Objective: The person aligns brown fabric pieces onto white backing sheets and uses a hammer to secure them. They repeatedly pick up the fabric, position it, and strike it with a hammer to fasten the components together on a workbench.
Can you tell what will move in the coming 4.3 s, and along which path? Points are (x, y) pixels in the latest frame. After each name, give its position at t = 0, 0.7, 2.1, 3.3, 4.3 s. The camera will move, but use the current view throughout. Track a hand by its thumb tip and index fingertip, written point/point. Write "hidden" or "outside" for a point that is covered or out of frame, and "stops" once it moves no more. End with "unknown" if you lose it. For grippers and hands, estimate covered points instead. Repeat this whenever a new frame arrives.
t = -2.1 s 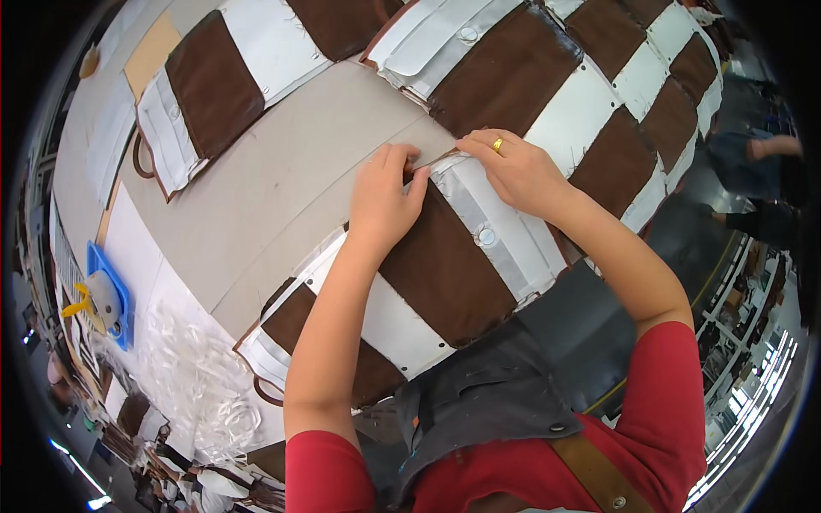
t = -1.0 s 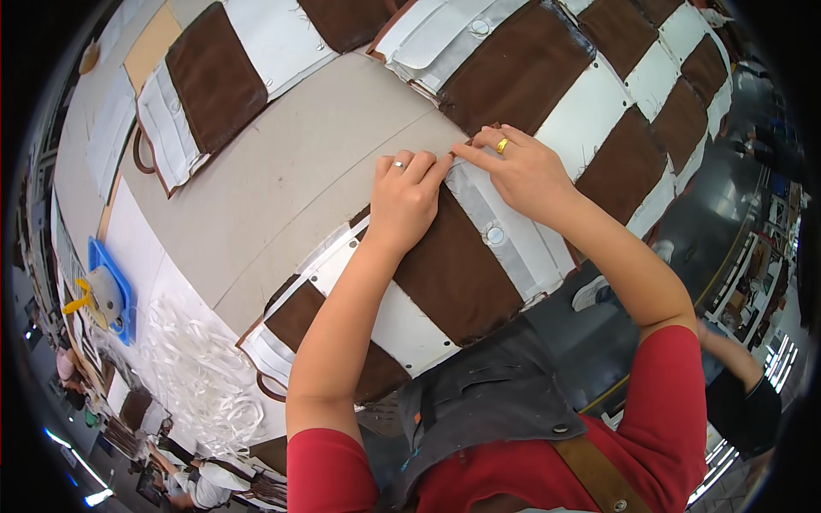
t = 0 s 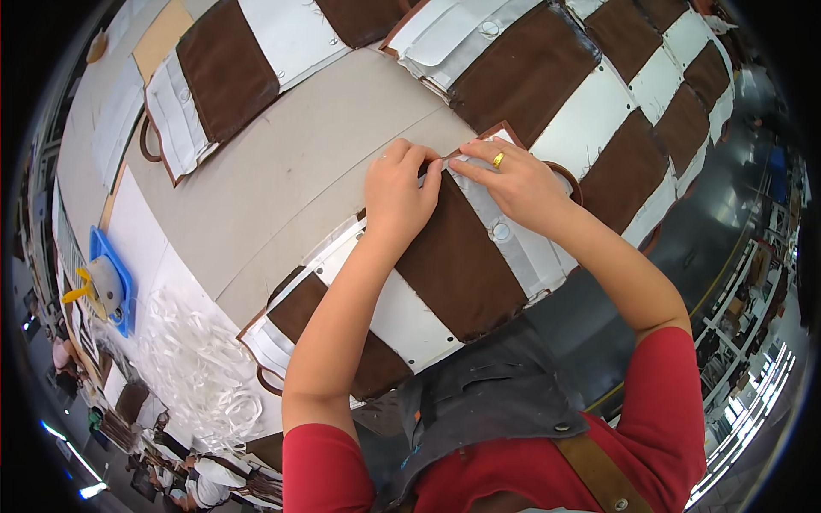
left hand: (435, 163)/(429, 163) (418, 184)/(441, 166) (426, 179)/(456, 152) (412, 181)/(411, 158) (410, 195)/(435, 172)
right hand: (490, 174)/(458, 163) (483, 174)/(458, 151) (501, 162)/(478, 146) (491, 163)/(467, 144) (475, 183)/(452, 163)

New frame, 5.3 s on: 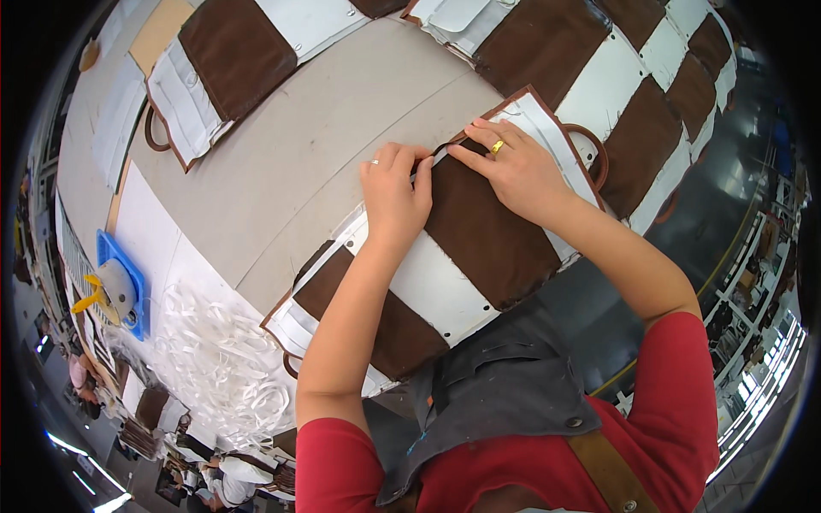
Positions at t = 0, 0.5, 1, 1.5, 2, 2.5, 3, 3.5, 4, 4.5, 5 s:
brown and white bag panel with handles: (426, 276) (427, 276) (428, 274) (435, 256) (421, 261) (422, 270) (426, 274) (425, 271) (427, 273) (420, 270) (421, 270)
left hand: (422, 161)/(425, 153) (415, 180)/(443, 154) (418, 175)/(425, 157) (450, 152)/(443, 150) (445, 147)/(439, 145) (417, 157)/(414, 150) (411, 169)/(431, 151) (410, 173)/(439, 149) (407, 175)/(440, 144) (400, 174)/(396, 164) (403, 168)/(400, 167)
right hand: (491, 163)/(457, 147) (491, 161)/(462, 139) (495, 166)/(463, 142) (508, 157)/(467, 143) (491, 156)/(457, 138) (481, 163)/(447, 149) (482, 163)/(456, 138) (486, 166)/(451, 138) (481, 155)/(463, 131) (472, 172)/(433, 160) (470, 175)/(423, 166)

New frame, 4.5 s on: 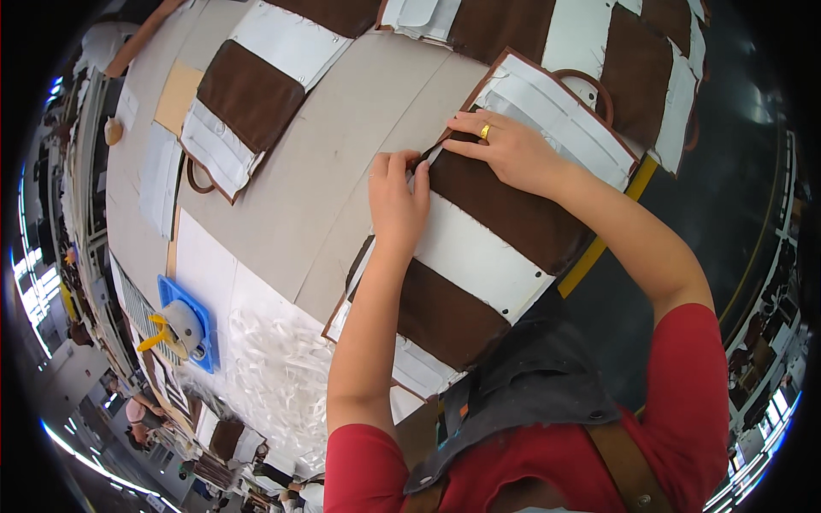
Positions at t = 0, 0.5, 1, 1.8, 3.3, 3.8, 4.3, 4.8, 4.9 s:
left hand: (423, 164)/(417, 156) (424, 158)/(422, 158) (417, 176)/(427, 161) (419, 180)/(430, 153) (476, 214)/(446, 180) (475, 214)/(446, 180) (468, 211)/(449, 182) (427, 170)/(418, 160) (430, 166)/(422, 157)
right hand: (489, 146)/(449, 144) (488, 150)/(442, 152) (481, 148)/(444, 138) (480, 143)/(450, 131) (437, 153)/(433, 148) (426, 160)/(421, 157) (431, 116)/(429, 112) (476, 146)/(456, 140) (483, 153)/(462, 145)

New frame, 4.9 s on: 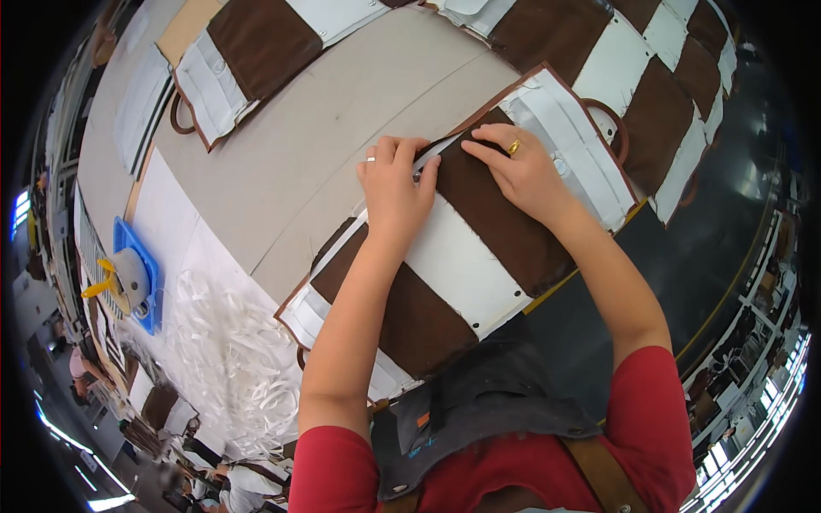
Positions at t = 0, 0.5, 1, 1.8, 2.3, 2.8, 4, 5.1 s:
brown and white bag panel with handles: (455, 250) (457, 252) (459, 254) (444, 252) (441, 249) stops
left hand: (431, 158)/(426, 147) (452, 133)/(449, 131) (467, 114)/(460, 113) (464, 190)/(458, 170) (492, 194)/(479, 162) (490, 191)/(482, 167) (498, 189)/(495, 161) (487, 196)/(477, 160)
right hand: (490, 159)/(472, 145) (493, 165)/(470, 145) (492, 165)/(472, 147) (486, 148)/(468, 131) (486, 136)/(468, 123) (491, 121)/(478, 107) (497, 121)/(485, 111) (480, 127)/(479, 120)

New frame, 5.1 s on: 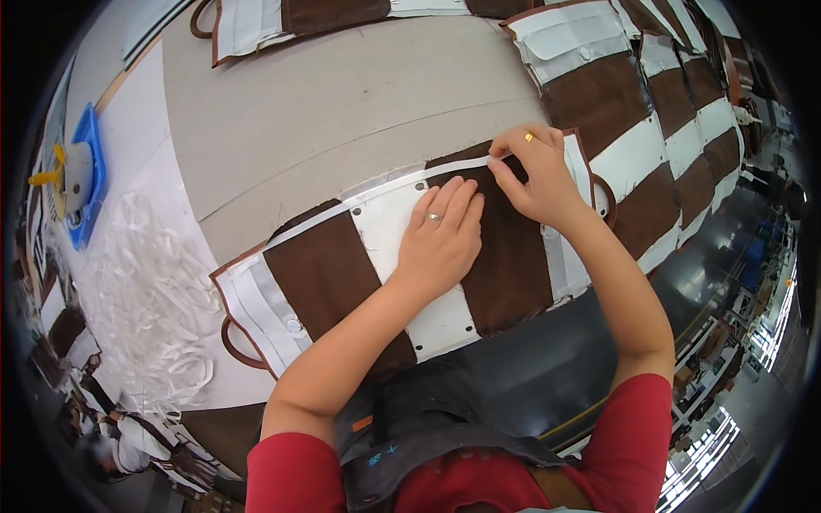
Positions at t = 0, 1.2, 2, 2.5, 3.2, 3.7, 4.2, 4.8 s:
brown and white bag panel with handles: (410, 259) (415, 260) (422, 264) (428, 266) (428, 268) (420, 266) stops
left hand: (471, 227)/(477, 190) (481, 206)/(474, 155) (468, 163)/(466, 138) (463, 156)/(481, 148) (450, 169)/(491, 153) (442, 166)/(447, 152) (428, 175)/(462, 163) (418, 177)/(428, 159)
right hand: (497, 161)/(499, 155) (518, 183)/(511, 155) (513, 153)/(509, 134) (509, 156)/(505, 146) (537, 165)/(536, 143) (510, 181)/(490, 164) (508, 182)/(493, 157) (490, 183)/(475, 159)

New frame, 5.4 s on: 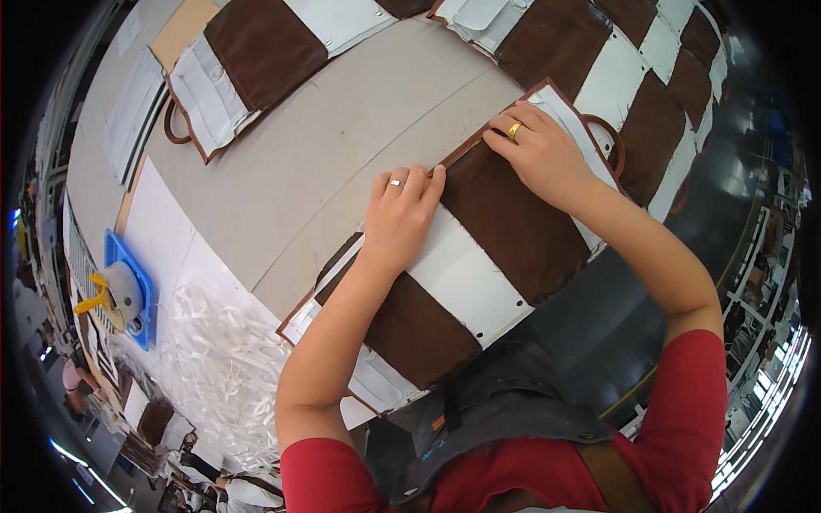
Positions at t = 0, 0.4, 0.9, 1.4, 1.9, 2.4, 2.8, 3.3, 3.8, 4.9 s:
left hand: (420, 189)/(438, 167) (400, 206)/(400, 190) (401, 206)/(418, 186) (401, 209)/(412, 184) (383, 220)/(391, 205) (371, 234)/(371, 220) (370, 244)/(381, 219) (368, 245)/(392, 214) (418, 224)/(430, 196) (427, 229)/(427, 196)
right hand: (502, 150)/(488, 136) (442, 178)/(429, 165) (447, 183)/(433, 177) (443, 188)/(419, 169) (445, 190)/(417, 190) (419, 216)/(394, 204) (423, 215)/(401, 213) (444, 197)/(423, 189) (470, 168)/(447, 154) (452, 199)/(434, 186)

